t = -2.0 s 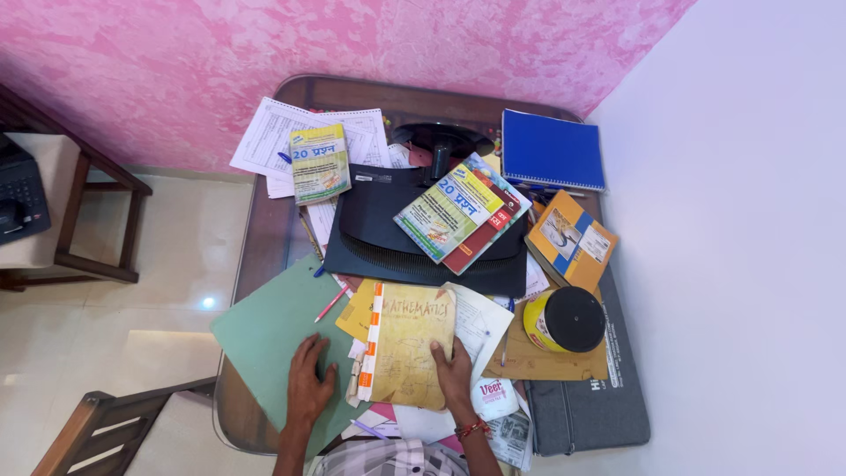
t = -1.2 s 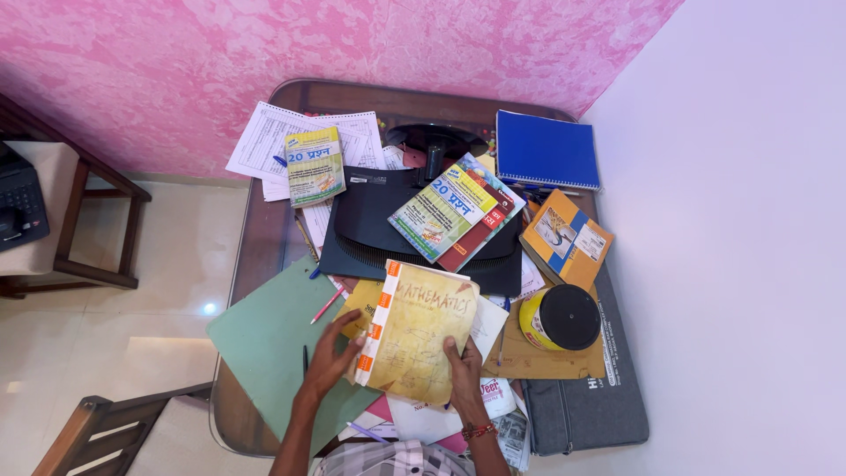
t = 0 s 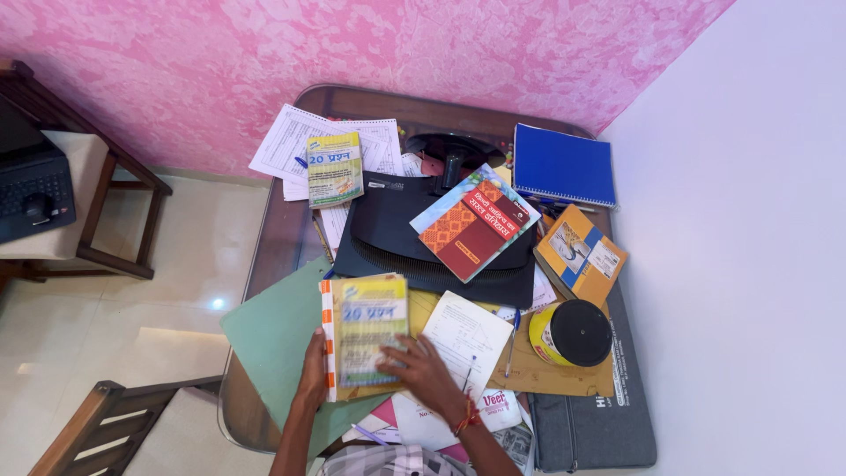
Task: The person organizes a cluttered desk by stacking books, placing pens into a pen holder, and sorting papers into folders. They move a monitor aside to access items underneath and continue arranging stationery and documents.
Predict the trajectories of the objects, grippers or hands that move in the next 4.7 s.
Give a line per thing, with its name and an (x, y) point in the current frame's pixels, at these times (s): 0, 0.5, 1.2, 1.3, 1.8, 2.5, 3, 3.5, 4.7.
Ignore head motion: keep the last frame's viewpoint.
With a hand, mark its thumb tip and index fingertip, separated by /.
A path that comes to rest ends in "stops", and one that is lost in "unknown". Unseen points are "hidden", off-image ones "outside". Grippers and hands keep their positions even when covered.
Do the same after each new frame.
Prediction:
tan mathematics book with striped spine: (346, 338) (353, 336) (330, 334) (329, 341) (325, 318) (389, 375) (395, 287) (360, 299) (391, 313)
yellow-green '20 prashn' booklet: (371, 331) (369, 342) (339, 321) (338, 348) hidden hidden hidden hidden hidden
red and orange Hindi book: (473, 230) (481, 230) (396, 342) (397, 356) (388, 366) (385, 366) (377, 352) (366, 354) (418, 362)
light blue floral notebook: (459, 205) (462, 204) (391, 296) (388, 303) (377, 312) (394, 389) (386, 308) (390, 307) (422, 309)
green folder: (288, 346) (288, 346) (288, 346) (288, 346) (288, 346) (288, 346) (288, 346) (301, 355) (323, 347)
left hand: (322, 333)/(341, 332) (349, 342)/(341, 331) (318, 340)/(337, 336) (324, 340)/(338, 339) (356, 350)/(339, 336) (377, 383)/(367, 345) (267, 368)/(231, 361) (306, 358)/(297, 320) (309, 349)/(296, 323)
right hand: (397, 369)/(377, 359) (459, 274)/(466, 247) (408, 374)/(403, 374) (414, 383)/(411, 382) (401, 395)/(393, 361) (408, 384)/(415, 352) (406, 355)/(413, 351) (421, 347)/(421, 335) (443, 350)/(449, 344)

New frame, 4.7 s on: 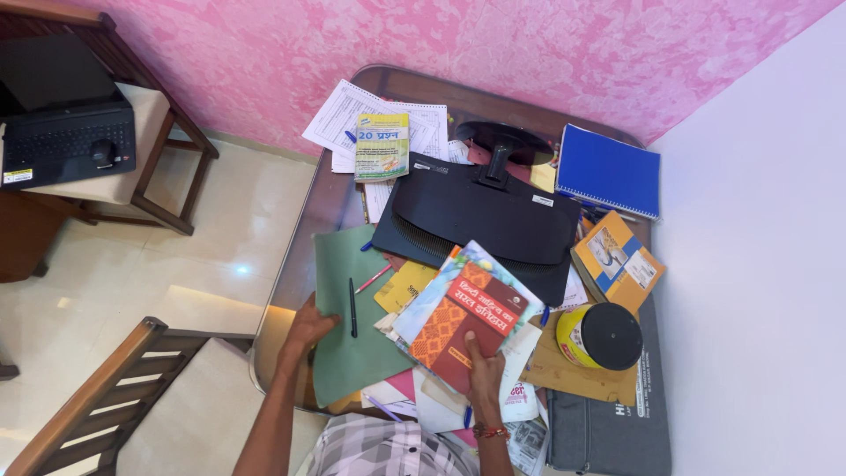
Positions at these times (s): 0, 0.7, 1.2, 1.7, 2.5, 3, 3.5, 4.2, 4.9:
tan mathematics book with striped spine: (420, 291) (452, 295) hidden hidden (365, 295) (333, 348) hidden hidden (251, 352)
red and orange Hindi book: (468, 325) (498, 336) (535, 337) (643, 355) (431, 320) (338, 333) (320, 347) (328, 325) (341, 327)
light blue floral notebook: (452, 291) (484, 301) (524, 296) (646, 309) (408, 288) (330, 359) (308, 311) (308, 280) (308, 274)
yellow-green '20 prashn' booklet: (382, 147) (382, 147) (382, 147) (382, 147) (382, 147) (382, 147) (382, 147) (375, 136) (350, 196)
green folder: (354, 315) (368, 329) (439, 329) (475, 294) (483, 296) stops
newspaper clipping: hidden hidden (418, 270) (543, 245) (526, 252) stops
left hand: (336, 317)/(327, 291) (342, 328)/(342, 300) (420, 343)/(423, 305) (436, 301)/(433, 278) (340, 310)/(354, 299) (304, 350)/(298, 318) (290, 318)/(267, 304) (296, 298)/(268, 288) (289, 295)/(258, 279)
right hand: (469, 333)/(474, 329) (506, 346)/(508, 339) (536, 352)/(546, 350) (626, 371)/(652, 373) (432, 330)/(435, 321) (336, 354)/(341, 324) (316, 343)/(325, 336) (382, 175)/(380, 141) (381, 228)/(374, 217)

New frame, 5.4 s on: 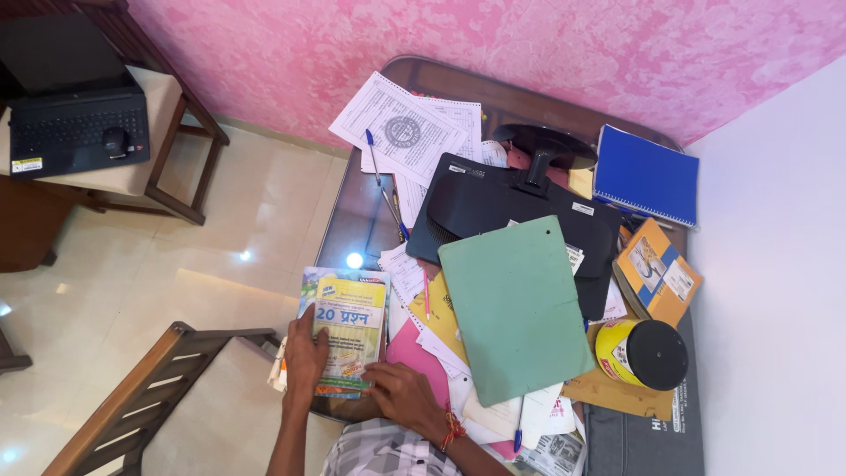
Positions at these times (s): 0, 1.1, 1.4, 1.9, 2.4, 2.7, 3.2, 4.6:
green folder: (516, 309) (516, 309) (520, 304) (500, 321) (471, 330) (506, 336) (506, 336) (465, 328)
yellow and black cylindrical pen holder: (642, 353) (642, 353) (642, 353) (655, 344) (666, 373) (607, 383) (564, 377) (753, 411)
clear ballpoint pen with blue cap: hidden hidden hidden (659, 364) (659, 364) (659, 364) (629, 359) (581, 349)
newspaper clipping: (574, 258) (574, 258) (574, 258) (574, 258) (574, 258) (574, 258) (574, 258) (529, 279)
left hand: (324, 329)/(312, 305) (422, 349)/(421, 324) (484, 357)/(464, 325) (457, 342)/(444, 317) (423, 356)/(402, 321) (527, 378)/(503, 323) (546, 393)/(540, 339) (518, 392)/(535, 360)
right hand: (369, 390)/(367, 376) (464, 358)/(463, 344) (565, 369)/(574, 355) (646, 358)/(717, 350) (738, 413)/(684, 379) (673, 399)/(613, 369) (590, 365)/(586, 378) (678, 410)/(737, 402)

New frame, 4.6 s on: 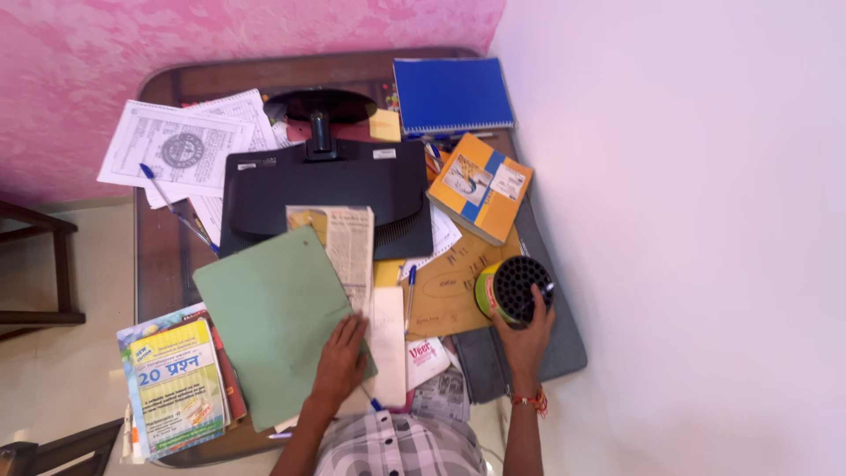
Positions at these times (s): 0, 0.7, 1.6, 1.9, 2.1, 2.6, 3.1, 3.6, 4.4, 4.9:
green folder: (283, 325) (309, 346) (397, 350) (393, 350) (402, 335) stops
yellow and black cylindrical pen holder: (514, 291) (499, 276) stops
black computer monitor: (326, 196) (326, 196) (326, 196) (326, 196) (330, 203) (330, 202) (326, 162) (319, 118) (307, 42) (307, 31)
clear ballpoint pen with blue cap: (410, 294) (416, 284) (478, 314) (496, 322) stops
newspaper clipping: (344, 249) (370, 276) (425, 275) hidden hidden hidden hidden hidden hidden hidden
left hand: (364, 360)/(366, 323) (326, 346)/(332, 330) (381, 308)/(394, 276) (302, 266)/(296, 246) (237, 263)/(212, 256) (230, 262)/(216, 263) (209, 213)/(196, 194) (179, 159)/(170, 136) (170, 56)/(151, 31) outside
right hand: (492, 312)/(533, 282) (414, 290)/(426, 263) (443, 310)/(444, 297) (419, 281)/(433, 267) (421, 257)/(439, 247) (421, 236)/(437, 245) (439, 157)/(441, 159) (439, 70)/(438, 76) outside outside

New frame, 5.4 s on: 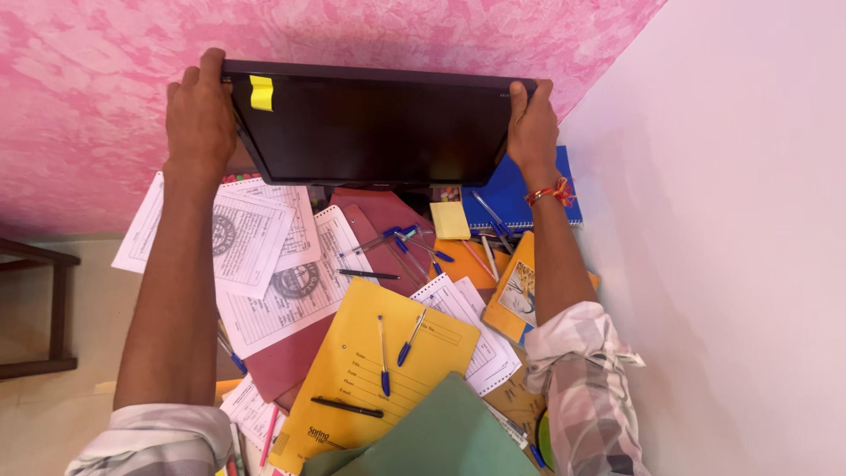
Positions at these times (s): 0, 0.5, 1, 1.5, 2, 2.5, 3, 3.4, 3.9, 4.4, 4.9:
green folder: (443, 439) (443, 439) (443, 439) (443, 439) (443, 439) (424, 445) (443, 458) (446, 450) (440, 468) outside outside
yellow and black cylindrical pen holder: (545, 439) (545, 439) (545, 439) (545, 439) (545, 439) (545, 439) (545, 439) (545, 439) (545, 439) (579, 449) (580, 426)
black computer monitor: (378, 126) (378, 119) (379, 117) (376, 150) stops
black pen: (348, 406) (348, 406) (348, 406) (348, 406) (348, 406) (348, 406) (348, 406) (348, 406) (335, 453) (319, 455) (329, 437)
white printed sheet with round seal: (218, 234) (218, 234) (218, 234) (209, 236) (257, 277) stops
newspaper clipping: hidden hidden hidden hidden hidden hidden (499, 435) (467, 466) hidden hidden hidden
left hand: (223, 87)/(218, 54) (241, 108)/(231, 83) (238, 105)/(227, 79) (278, 289)/(259, 259) (311, 380)/(308, 349) (338, 437)/(335, 409) outside outside outside (316, 473)/(305, 451) outside/(301, 459)
right hand: (517, 82)/(536, 81) (504, 126)/(527, 119) (503, 127)/(513, 131) (374, 315)/(386, 288) (429, 354)/(431, 334) outside outside outside/(513, 471) outside outside (561, 457)/(615, 449)

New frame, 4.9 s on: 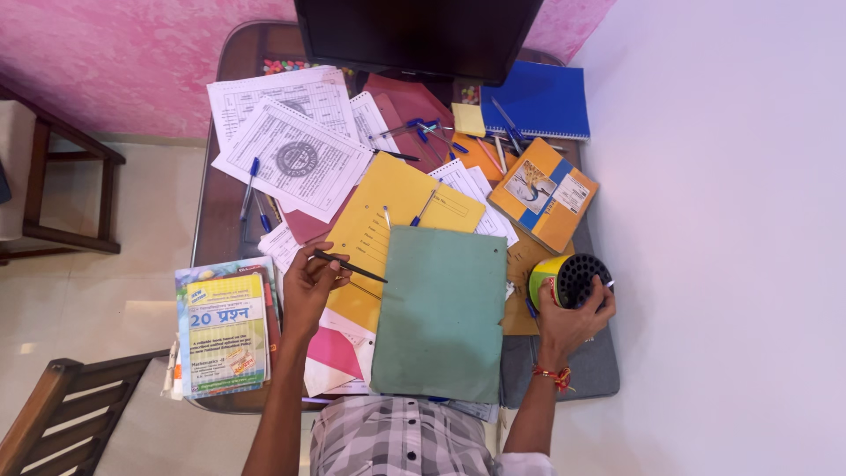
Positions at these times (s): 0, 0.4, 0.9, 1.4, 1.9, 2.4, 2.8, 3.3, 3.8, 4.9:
yellow and black cylindrical pen holder: (570, 283) (428, 279) (401, 289) stops
black pen: (350, 266) (351, 271) (373, 274) hidden hidden hidden hidden hidden hidden hidden
clear ballpoint pen with blue cap: (533, 312) (533, 312) (533, 312) (533, 312) (535, 306) (453, 279) (417, 285) (395, 292) (402, 286) (402, 286)
clear ballpoint pen with blue cap: (387, 218) (387, 218) (387, 218) (387, 218) (387, 218) (387, 218) (387, 218) (387, 218) (384, 206) (435, 251)
left hand: (335, 263)/(331, 245) (328, 273)/(323, 263) (378, 280)/(379, 246) (392, 296)/(401, 268) (389, 295)/(393, 279) (387, 297)/(390, 278) (369, 291)/(373, 274) (359, 279)/(363, 269) (389, 211)/(379, 207) (385, 246)/(386, 245)
right hand: (549, 283)/(596, 276) (402, 308)/(433, 261) (389, 327)/(416, 265) (441, 327)/(438, 291) (537, 307)/(545, 297) (467, 277)/(470, 269) (419, 290)/(420, 278) (405, 297)/(403, 279) (439, 248)/(456, 216) (453, 252)/(457, 240)

